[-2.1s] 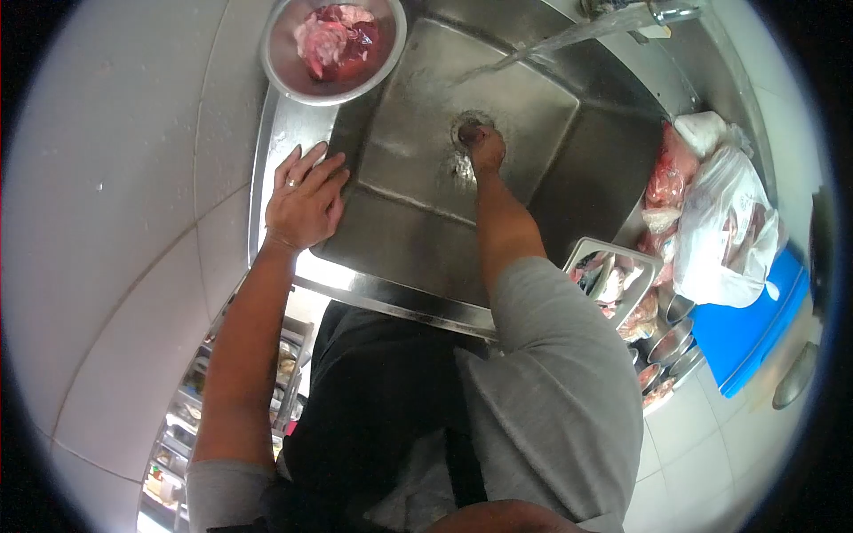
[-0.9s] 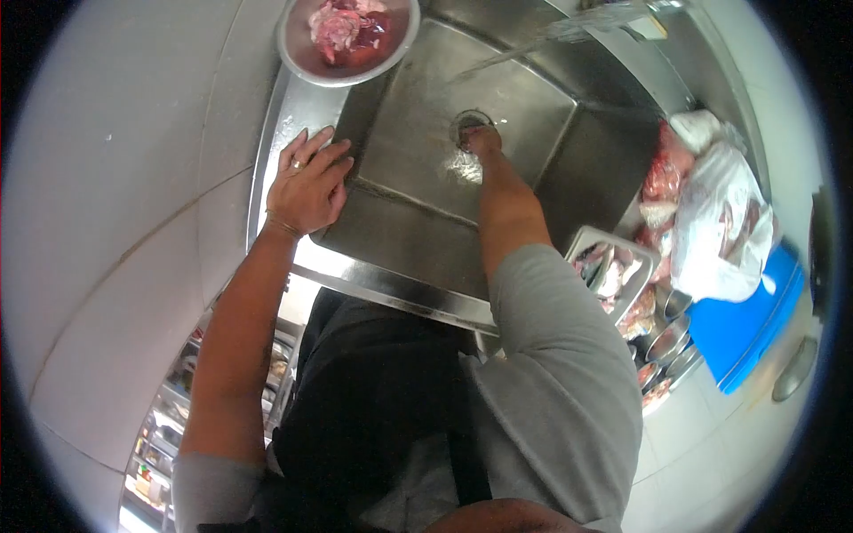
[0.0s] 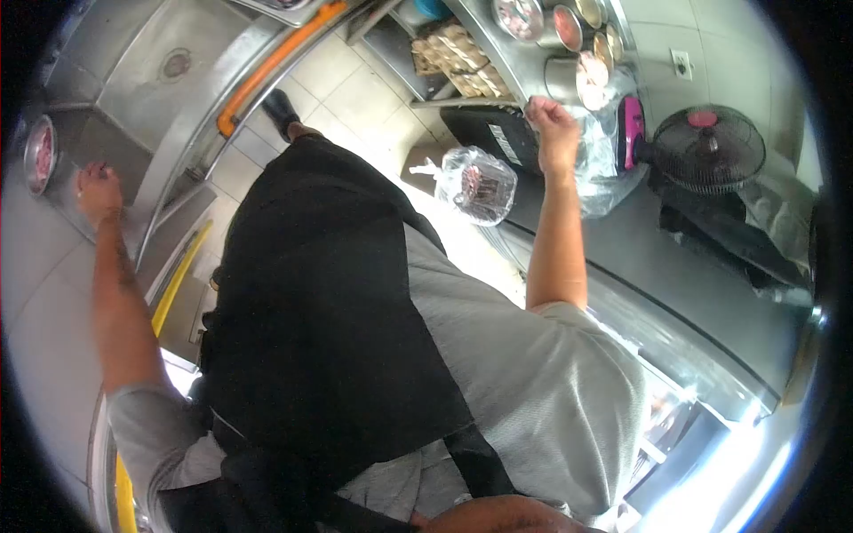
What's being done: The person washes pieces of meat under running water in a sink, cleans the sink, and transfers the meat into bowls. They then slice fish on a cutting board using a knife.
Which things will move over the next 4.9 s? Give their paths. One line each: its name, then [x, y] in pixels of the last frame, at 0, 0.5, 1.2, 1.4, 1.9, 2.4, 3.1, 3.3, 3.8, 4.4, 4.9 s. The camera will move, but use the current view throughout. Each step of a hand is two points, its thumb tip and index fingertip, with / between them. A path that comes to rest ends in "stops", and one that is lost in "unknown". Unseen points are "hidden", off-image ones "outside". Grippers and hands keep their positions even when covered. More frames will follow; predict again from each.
clump of food scraps: hidden hidden hidden hidden hidden hidden [183, 69] [178, 75] outside hidden hidden
right hand: [532, 107]/[530, 104] [521, 151]/[523, 155] [185, 78]/[189, 66] [168, 81]/[172, 68] [170, 84]/[172, 72] [179, 78]/[172, 72] [190, 67]/[192, 65] [173, 73]/[174, 74] outside [518, 189]/[524, 180] [185, 51]/[168, 51]

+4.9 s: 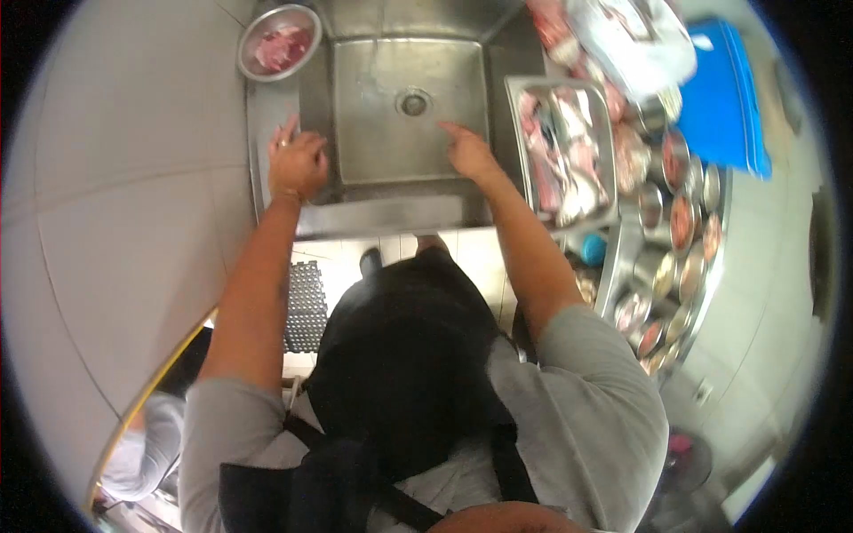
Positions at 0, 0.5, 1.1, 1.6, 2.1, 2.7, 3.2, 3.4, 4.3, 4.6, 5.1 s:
clump of food scraps: hidden hidden hidden [410, 102] [414, 111] [594, 382] hidden hidden hidden hidden hidden
left hand: [317, 155]/[320, 141] [316, 146]/[321, 131] [315, 146]/[321, 130] [313, 146]/[319, 130] [316, 147]/[321, 132] [326, 159]/[323, 141] [326, 162]/[325, 146] [321, 165]/[324, 150] [383, 74]/[376, 65] outside outside
right hand: [453, 147]/[442, 125] [398, 107]/[406, 104] [408, 117]/[412, 107] [417, 109]/[419, 111] [413, 113]/[415, 112] [593, 377]/[596, 377] [555, 341]/[569, 331] [491, 221]/[493, 195] outside outside outside

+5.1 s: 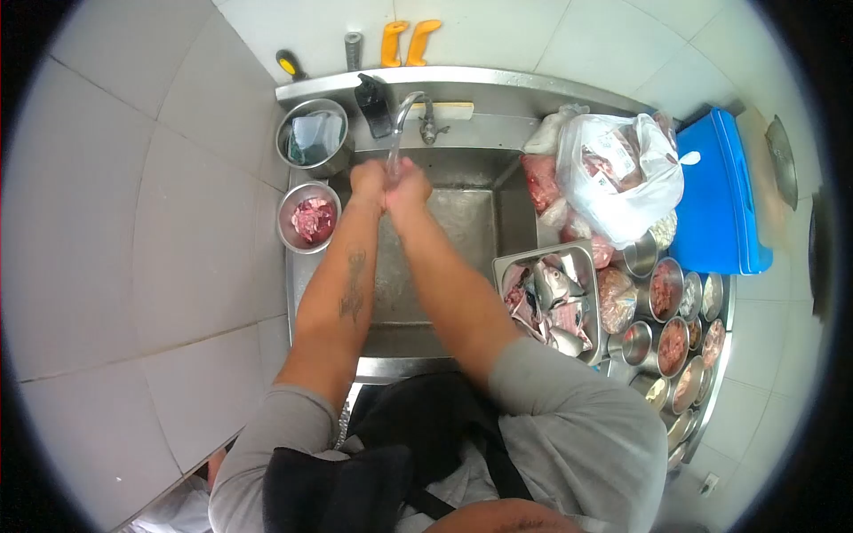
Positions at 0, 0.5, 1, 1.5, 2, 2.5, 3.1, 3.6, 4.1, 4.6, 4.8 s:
small steel bowl of raw meat: [309, 217] [309, 217] [309, 217] [309, 217] [309, 217] [309, 217] [309, 217] [309, 217] [309, 217] [333, 214] [346, 211]
left hand: [382, 158]/[388, 166] [375, 139]/[389, 141] [396, 161]/[401, 154] [394, 253]/[396, 248] [345, 295]/[350, 289] [344, 294]/[346, 289] [344, 293]/[347, 287] [342, 297]/[346, 291] [296, 256]/[297, 259] [327, 243]/[329, 241] [353, 245]/[346, 239]
right hand: [408, 159]/[401, 154] [413, 140]/[395, 139] [473, 138]/[472, 134] [417, 189]/[412, 182] [432, 159]/[423, 157] [428, 252]/[432, 248] [428, 272]/[431, 262] [412, 251]/[414, 250] [363, 200]/[363, 205] [320, 218]/[328, 199] [341, 205]/[339, 193]

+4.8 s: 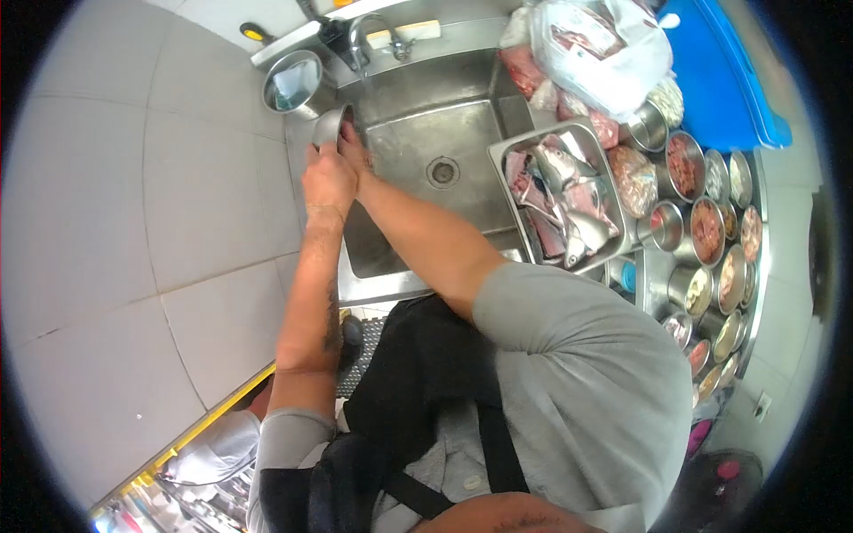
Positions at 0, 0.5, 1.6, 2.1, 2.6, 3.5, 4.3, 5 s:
small steel bowl of raw meat: [335, 135] [352, 132] [351, 169] [353, 229] [349, 243] [352, 342] [426, 361] [468, 334]
left hand: [339, 155]/[333, 151] [364, 155]/[359, 154] [341, 197]/[342, 191] [343, 257]/[344, 245] [340, 276]/[344, 269] [354, 371]/[354, 360] [419, 388]/[422, 381] [464, 365]/[465, 357]
right hand: [329, 130]/[327, 123] [318, 155]/[319, 144] [340, 174]/[337, 169] [353, 89]/[347, 87] [381, 73]/[386, 56] [413, 167]/[412, 160] [643, 289]/[640, 282] [605, 230]/[602, 224]

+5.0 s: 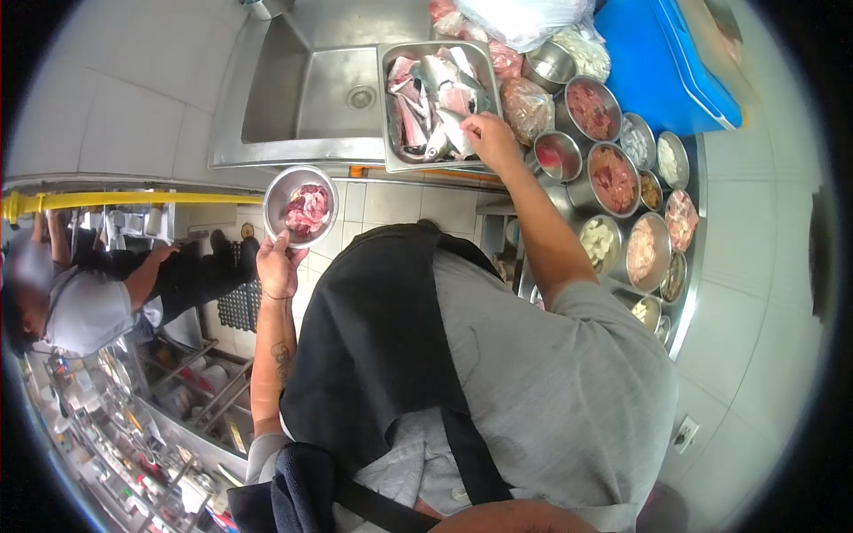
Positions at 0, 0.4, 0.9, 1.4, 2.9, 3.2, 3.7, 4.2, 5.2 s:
small steel bowl of raw meat: [301, 207] [317, 190] [325, 162] [279, 71] [278, 128] [278, 133] [288, 132] [311, 107] [426, 99]
long thin fish strip with fin: hidden hidden hidden hidden hidden hidden [440, 156] [483, 92] [356, 60]
large silver and pink fish piece: [454, 128] [458, 129] [449, 130] [468, 133] [465, 100] hidden hidden hidden hidden
left hand: [285, 232]/[290, 226] [302, 215]/[305, 209] [306, 183]/[311, 183] [274, 77]/[266, 78] [261, 144]/[261, 149] [260, 153]/[262, 154] [269, 155]/[270, 156] [291, 124]/[290, 131] [372, 61]/[369, 70]
right hand: [469, 133]/[466, 125] [474, 132]/[468, 125] [398, 132]/[387, 123] [264, 82]/[257, 85] [468, 120]/[477, 108] [466, 109]/[475, 104] [442, 152]/[452, 150] [499, 89]/[492, 93] [454, 100]/[454, 93]

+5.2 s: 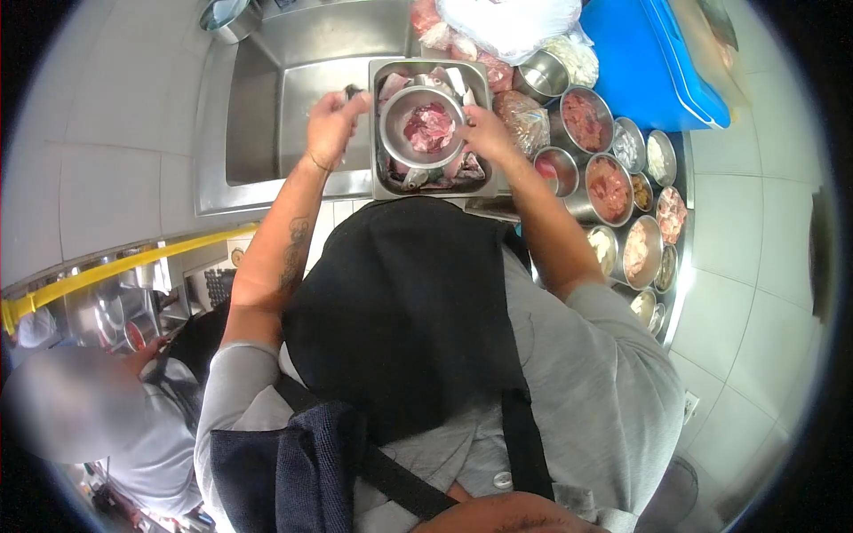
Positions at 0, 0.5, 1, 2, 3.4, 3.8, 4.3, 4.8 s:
small steel bowl of raw meat: [422, 128] [347, 148] [355, 146] [439, 141] stops
long thin fish strip with fin: [349, 97] [299, 144] [301, 150] [416, 101] [432, 119] [439, 126] [459, 123] [459, 123]
small pale fish strip: hidden [442, 92] [465, 105] [463, 93] [476, 108] hidden hidden hidden
left hand: [367, 98]/[364, 106] [313, 147]/[310, 143] [321, 147]/[319, 142] [428, 103]/[426, 99] [421, 112]/[433, 105] [421, 115]/[430, 94] [396, 129]/[387, 133] [383, 127]/[383, 134]
right hand: [453, 128]/[451, 118] [449, 115]/[445, 103] [478, 98]/[476, 95] [463, 92]/[465, 82] [485, 120]/[483, 105] [477, 140]/[478, 129] [472, 139]/[471, 128] [609, 128]/[602, 130]

